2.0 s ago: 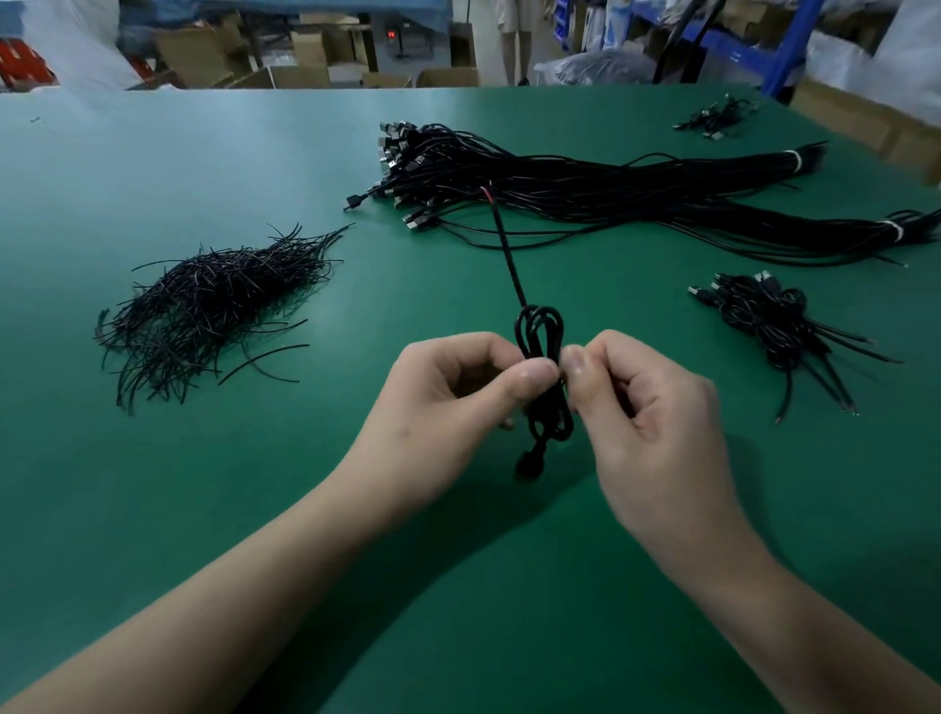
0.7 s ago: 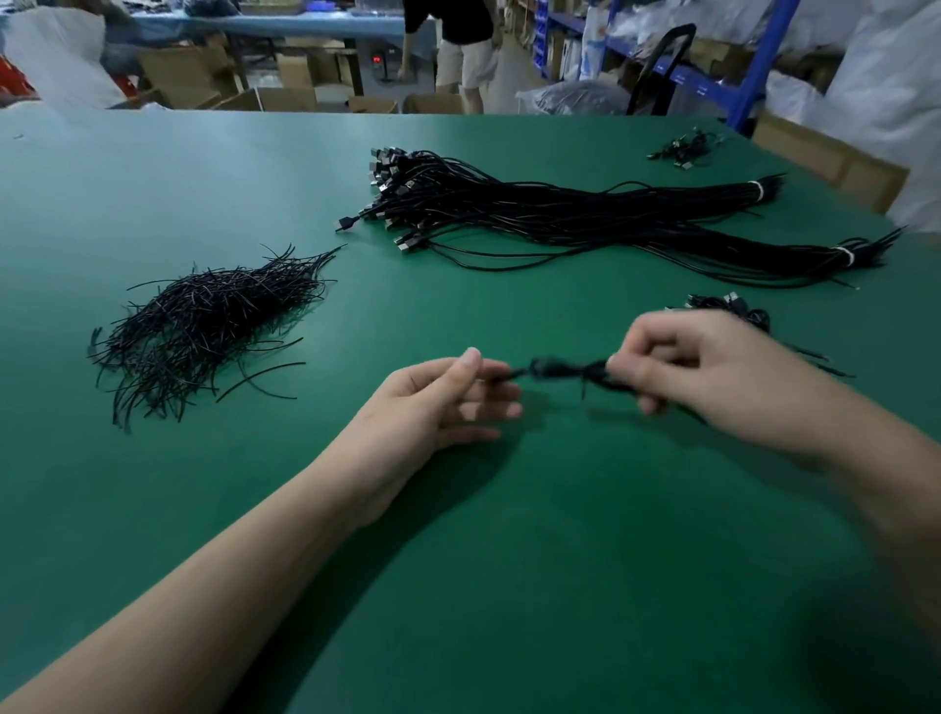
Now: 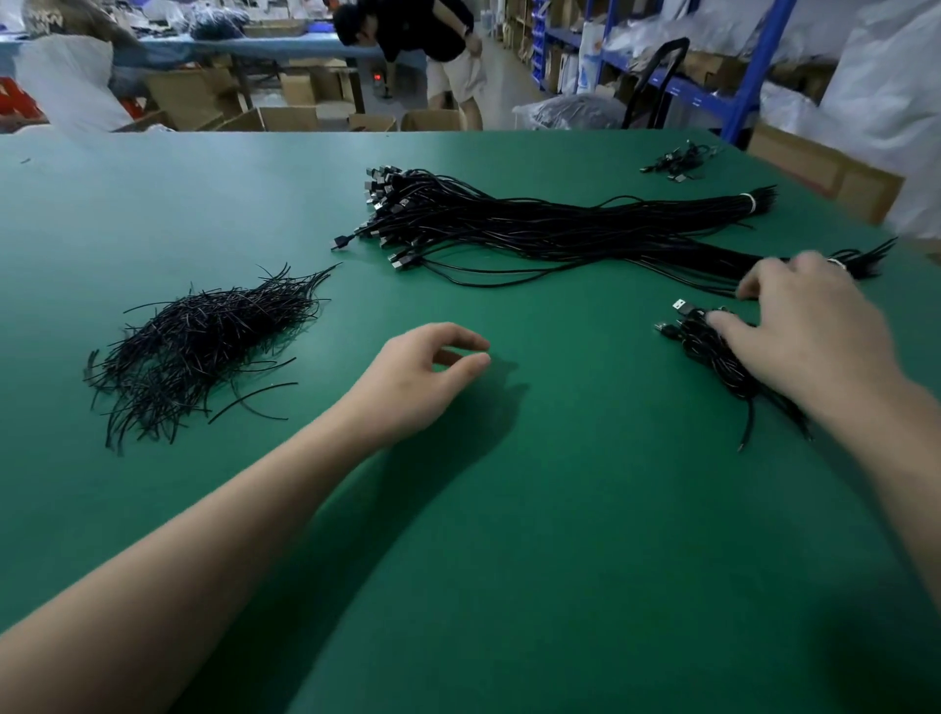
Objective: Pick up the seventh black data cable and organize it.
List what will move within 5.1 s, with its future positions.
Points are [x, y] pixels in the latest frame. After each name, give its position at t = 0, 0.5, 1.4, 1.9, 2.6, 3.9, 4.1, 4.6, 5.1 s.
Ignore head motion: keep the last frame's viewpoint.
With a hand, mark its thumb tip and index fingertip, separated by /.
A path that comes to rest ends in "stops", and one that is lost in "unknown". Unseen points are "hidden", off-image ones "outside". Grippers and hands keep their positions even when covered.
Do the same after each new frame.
black USB data cable: hidden [437, 268] [488, 275] [506, 337] [513, 327] [575, 374] [563, 355] [580, 318] [584, 433]
left hand: [483, 351]/[489, 348] [432, 270]/[422, 253] [443, 300]/[464, 310] [460, 330]/[469, 335] [500, 251]/[517, 258] [548, 358]/[534, 383] [550, 329]/[561, 373] [576, 365]/[565, 370] [546, 358]/[542, 352]
right hand: [706, 316]/[750, 304] [512, 341]/[525, 294] [551, 231]/[511, 245] [511, 267]/[489, 271] [500, 339]/[488, 383] [573, 238]/[568, 286] [593, 190]/[580, 228] [561, 251]/[533, 308] [555, 380]/[536, 485]

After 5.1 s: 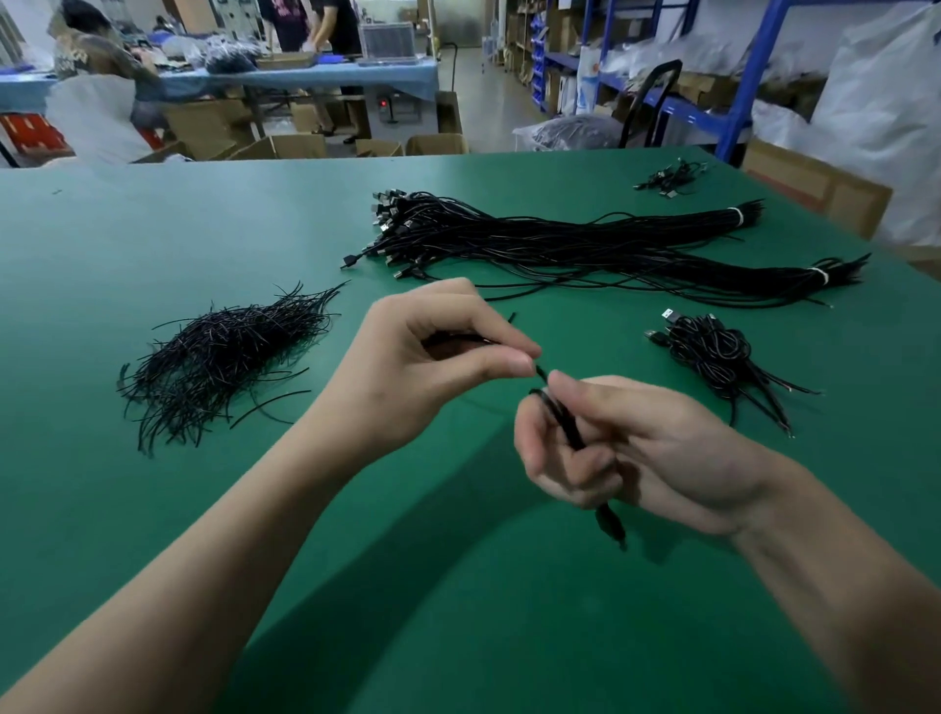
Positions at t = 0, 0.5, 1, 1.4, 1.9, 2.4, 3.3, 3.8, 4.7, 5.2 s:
black USB data cable: [566, 420] [581, 370] [565, 406] [548, 424] [550, 380] [550, 426] [576, 418] [546, 372] [520, 408] [543, 458]
left hand: [534, 356]/[531, 351] [518, 376]/[538, 373] [440, 311]/[467, 314] [460, 326]/[484, 328] [531, 393]/[522, 401] [507, 369]/[514, 375] [478, 352]/[498, 363] [532, 415]/[532, 416] [512, 410]/[506, 400] [531, 448]/[524, 443]
right hand: [540, 373]/[525, 463] [553, 301]/[519, 340] [528, 365]/[508, 413] [502, 381]/[484, 443] [530, 348]/[527, 400] [518, 376]/[503, 456] [529, 348]/[520, 399] [530, 347]/[506, 373] [507, 407]/[521, 462] [525, 461]/[521, 504]

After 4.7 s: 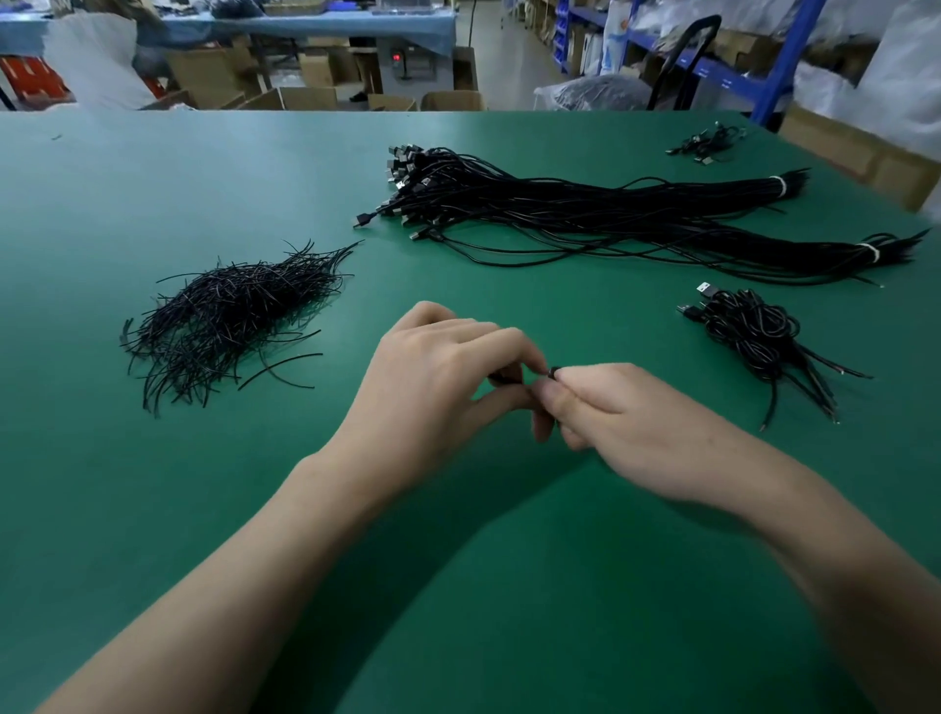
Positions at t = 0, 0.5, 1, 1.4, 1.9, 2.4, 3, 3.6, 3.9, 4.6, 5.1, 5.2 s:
black USB data cable: [551, 380] [574, 435] [553, 400] [568, 426] [575, 435] [600, 427] [589, 408] [545, 426] [571, 339] [578, 374] [569, 387] [568, 389]
black twist tie: [278, 362] [278, 362] [278, 362] [278, 362] [278, 362] [278, 362] [278, 362] [278, 362] [278, 362] [278, 362] [303, 356] [301, 354]
left hand: [544, 381]/[537, 371] [562, 423]/[552, 418] [542, 389]/[530, 387] [543, 389]/[533, 390] [546, 381]/[536, 392] [549, 370]/[541, 385] [541, 369]/[531, 381] [574, 385]/[531, 439] [547, 333]/[527, 388] [558, 373]/[558, 424] [284, 350]/[297, 341] [282, 352]/[294, 346]
right hand: [537, 379]/[550, 438] [554, 437]/[548, 482] [550, 400]/[559, 406] [567, 391]/[547, 417] [567, 398]/[541, 459] [580, 372]/[584, 448] [577, 382]/[603, 435] [556, 416]/[573, 410] [587, 328]/[589, 334] [579, 343]/[555, 378] [569, 353]/[550, 386] [566, 356]/[551, 387]

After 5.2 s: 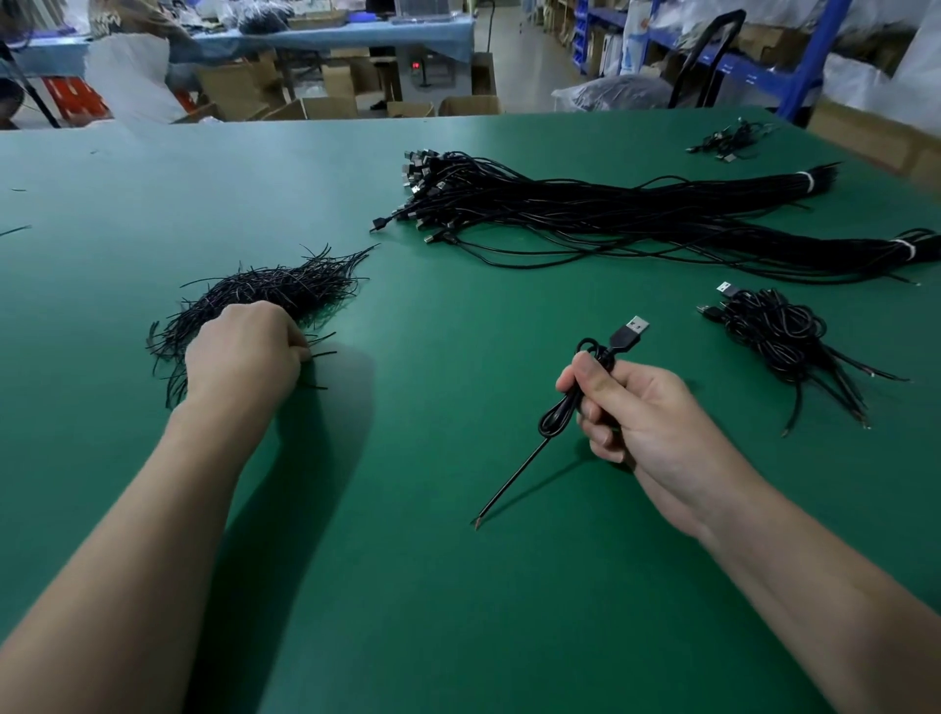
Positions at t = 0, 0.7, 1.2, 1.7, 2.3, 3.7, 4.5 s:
black twist tie: [313, 356] [504, 356] [545, 397] [547, 399] [534, 380] [552, 388] [569, 429]
left hand: [295, 355]/[307, 349] [489, 346]/[495, 339] [536, 400]/[562, 390] [542, 403]/[541, 352] [553, 386]/[520, 341] [551, 382]/[550, 375] [578, 419]/[567, 378]
right hand: [573, 358]/[557, 390] [567, 358]/[551, 393] [562, 366]/[547, 393] [570, 366]/[554, 393] [563, 372]/[543, 382] [560, 360]/[542, 372] [567, 388]/[543, 394]

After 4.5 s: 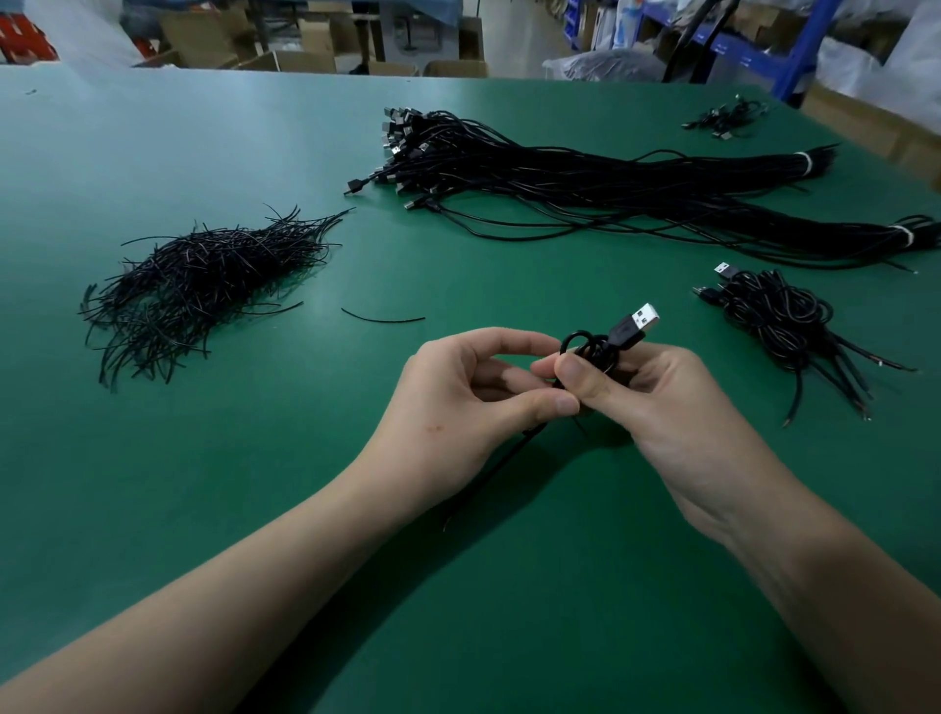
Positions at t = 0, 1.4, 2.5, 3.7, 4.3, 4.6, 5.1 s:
black USB data cable: [566, 375] [548, 385] [563, 404] [522, 356] [519, 354] [529, 352] [529, 353]
black twist tie: [573, 414] hidden hidden [547, 373] [538, 384] [555, 374] [553, 374]
left hand: [573, 402]/[562, 356] [556, 411]/[564, 376] [574, 439]/[585, 349] [533, 367]/[541, 336] [536, 365]/[530, 331] [544, 368]/[538, 330] [546, 370]/[541, 329]
right hand: [563, 367]/[535, 373] [572, 392]/[556, 365] [556, 418]/[542, 404] [560, 378]/[563, 389] [550, 394]/[550, 405] [565, 372]/[551, 392] [558, 380]/[538, 385]

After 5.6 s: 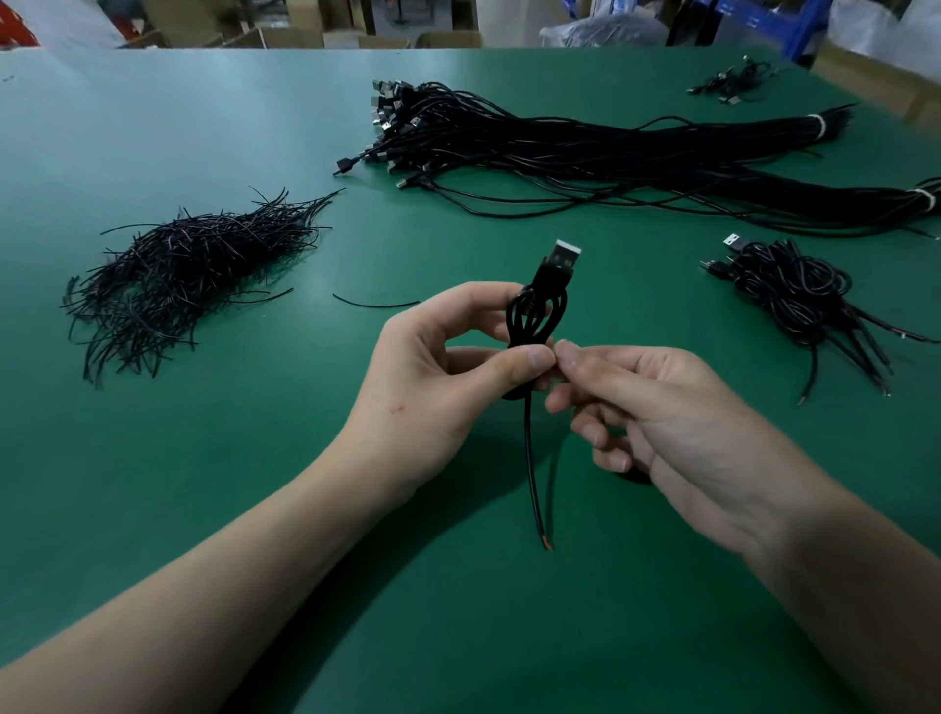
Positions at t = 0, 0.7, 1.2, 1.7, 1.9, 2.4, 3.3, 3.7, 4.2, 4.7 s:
black USB data cable: [529, 337] [529, 341] [529, 331] [526, 333] [530, 340] [541, 360] [560, 389] [558, 384] [554, 365] [554, 379]
black twist tie: [556, 361] [556, 367] [550, 351] [554, 353] [552, 363] [548, 384] [555, 424] hidden hidden hidden
left hand: [547, 358]/[542, 314] [550, 362]/[546, 313] [537, 349]/[563, 295] [532, 351]/[556, 308] [537, 359]/[559, 323] [544, 369]/[561, 334] [555, 406]/[576, 368] [558, 398]/[577, 357] [531, 354]/[540, 301] [540, 373]/[562, 359]
right hand: [556, 351]/[535, 377] [556, 361]/[534, 379] [562, 355]/[554, 369] [578, 363]/[558, 363] [568, 375]/[557, 376] [546, 387]/[552, 388] [555, 425]/[563, 450] [533, 431]/[550, 434] [539, 395]/[548, 409] [564, 399]/[581, 430]

